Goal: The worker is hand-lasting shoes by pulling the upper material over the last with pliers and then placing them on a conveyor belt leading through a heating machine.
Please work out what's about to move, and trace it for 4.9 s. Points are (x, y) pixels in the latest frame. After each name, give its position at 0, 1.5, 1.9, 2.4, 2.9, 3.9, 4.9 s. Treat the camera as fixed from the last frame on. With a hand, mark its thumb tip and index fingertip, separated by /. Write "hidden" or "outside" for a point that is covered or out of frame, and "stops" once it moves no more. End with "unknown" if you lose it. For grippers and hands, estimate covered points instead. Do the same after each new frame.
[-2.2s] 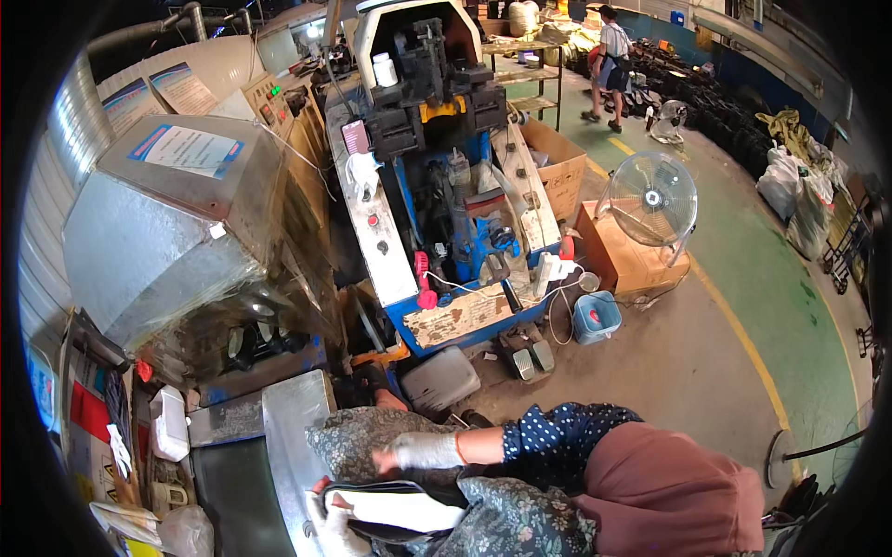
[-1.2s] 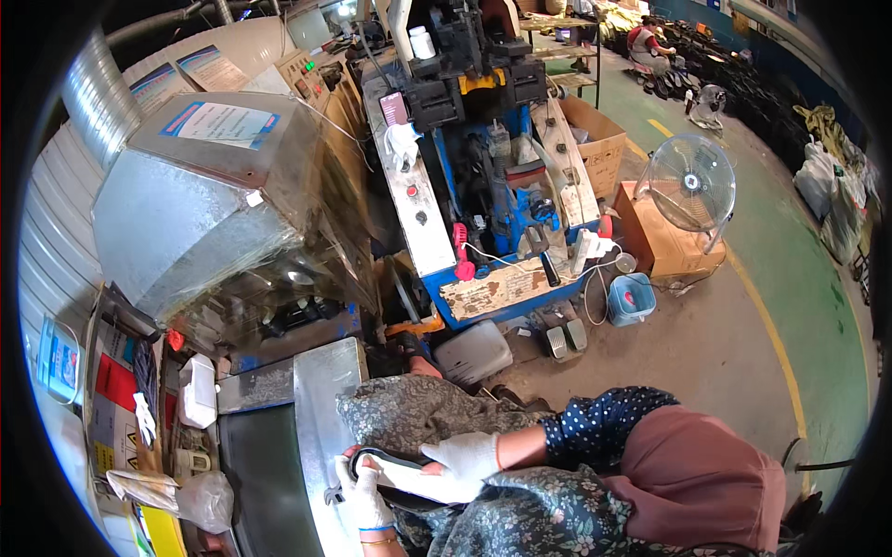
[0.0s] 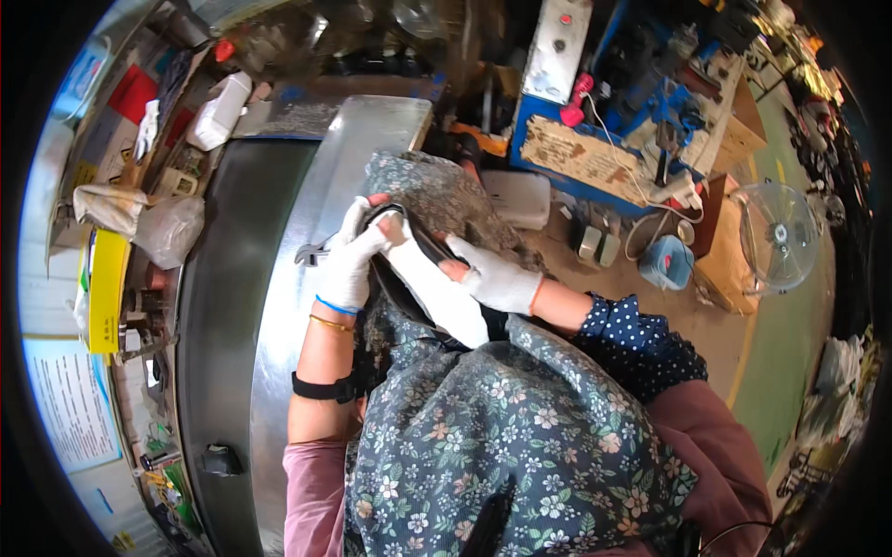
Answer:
black shoe on last with white insole: (429, 281) (413, 273) (409, 268) (409, 268) (494, 274) hidden (353, 65)
black shoe on last with white insole: (220, 460) (220, 460) (220, 460) (220, 460) (220, 460) (234, 451) (233, 326)
left hand: (372, 222)/(384, 198) (403, 217)/(407, 200) (399, 218)/(401, 203) (439, 210)/(432, 192) (374, 271)/(374, 259) (241, 445)/(236, 438) (227, 339)/(232, 338)
right hand: (443, 271)/(445, 247) (410, 205)/(389, 207) (414, 204)/(396, 202) (454, 183)/(429, 179) (597, 233)/(549, 246) (421, 260)/(399, 248) (408, 266)/(393, 243)

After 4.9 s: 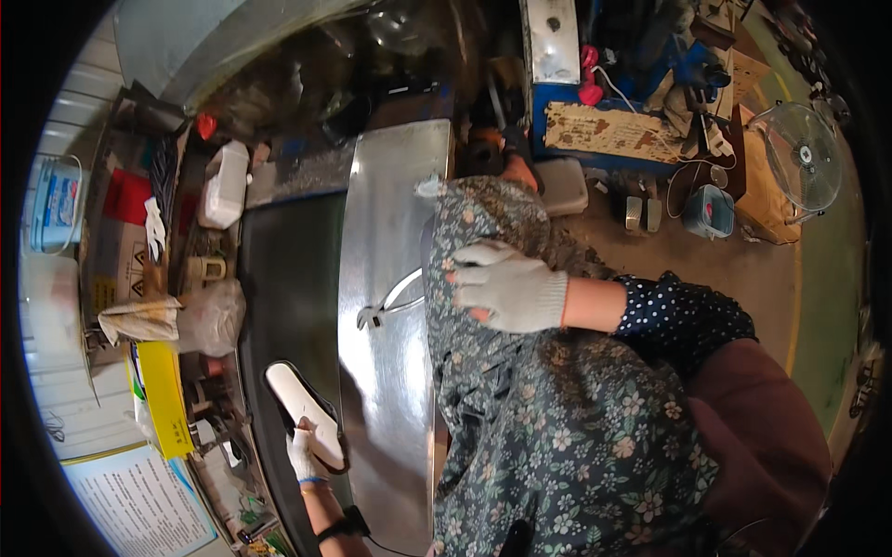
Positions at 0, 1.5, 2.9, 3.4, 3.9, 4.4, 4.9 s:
black shoe on last with white insole: (305, 414) (523, 326) (528, 339) (481, 330) (486, 319) (506, 343) (489, 345)
left hand: (302, 426)/(306, 422) (448, 312)/(407, 278) (451, 288)/(435, 262) (409, 291)/(419, 278) (471, 311)/(432, 293) (428, 262)/(457, 245) (459, 277)/(442, 253)
right hand: (473, 318)/(450, 299) (523, 316)/(516, 302) (485, 292)/(497, 281) (497, 311)/(481, 258) (499, 307)/(492, 247) (498, 244)/(473, 241) (457, 252)/(436, 266)

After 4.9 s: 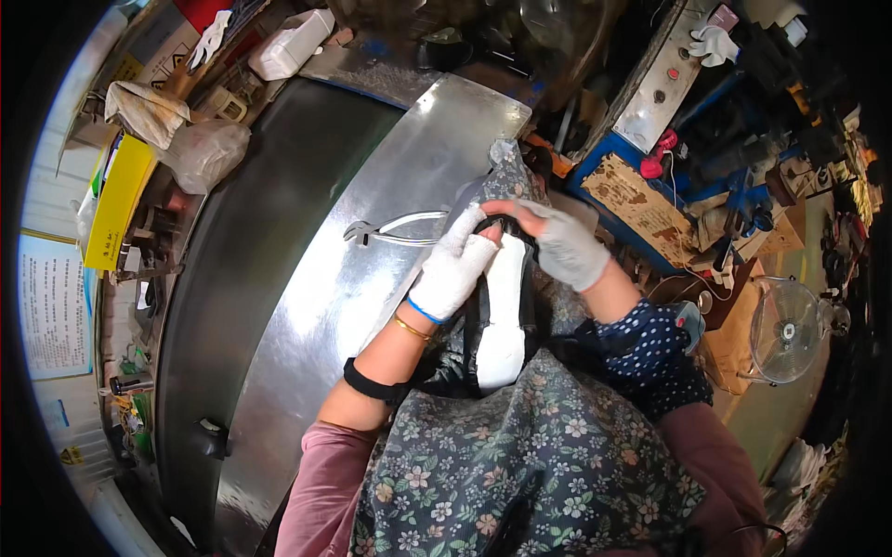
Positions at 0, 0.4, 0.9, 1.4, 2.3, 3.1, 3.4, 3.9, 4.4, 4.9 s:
black shoe on last with white insole: (500, 306) (499, 307) (579, 301) (576, 242) hidden hidden hidden (484, 62) stops
black shoe on last with white insole: (212, 437) (212, 437) (212, 437) (212, 437) (201, 418) (227, 280) (248, 233) (465, 244) (535, 304) (523, 296)
left hand: (494, 239)/(486, 212) (511, 259)/(493, 208) (579, 381)/(603, 286) (393, 243)/(401, 241) (232, 397)/(222, 412) (244, 306)/(220, 292) (272, 258)/(263, 258) (423, 297)/(430, 234) (507, 245)/(508, 211) (495, 242)/(489, 215)
right hand: (516, 215)/(486, 216) (511, 243)/(492, 207) (617, 254)/(558, 226) (664, 247)/(625, 231) (466, 267)/(455, 258) (457, 269)/(447, 262) (452, 271)/(443, 265) (515, 189)/(518, 140) (531, 270)/(521, 222) (545, 246)/(522, 268)

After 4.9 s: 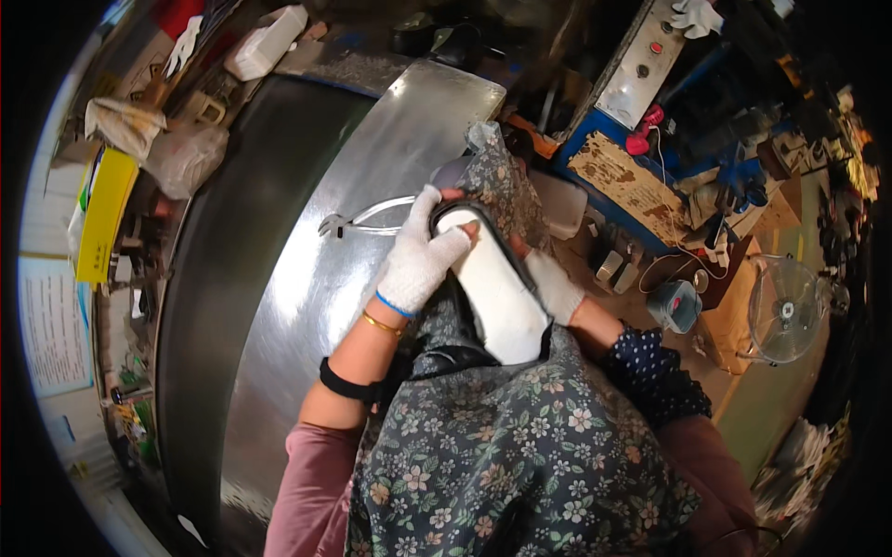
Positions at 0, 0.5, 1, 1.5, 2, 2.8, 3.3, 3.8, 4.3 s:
black shoe on last with white insole: (492, 285) (496, 287) (449, 291) (419, 293) (470, 291) (438, 298) (552, 265) (571, 271) (464, 36)
left hand: (466, 229)/(460, 200) (452, 226)/(446, 197) (429, 239)/(408, 227) (441, 272)/(423, 239) (469, 178)/(476, 178) (480, 215)/(470, 173) (556, 336)/(551, 246) (396, 262)/(398, 256) (339, 342)/(314, 330)
right hand: (522, 230)/(501, 254) (505, 259)/(505, 256) (470, 273)/(483, 228) (485, 273)/(484, 230) (537, 192)/(520, 161) (505, 170)/(489, 158) (575, 231)/(534, 215) (663, 259)/(631, 246) (479, 66)/(506, 46)

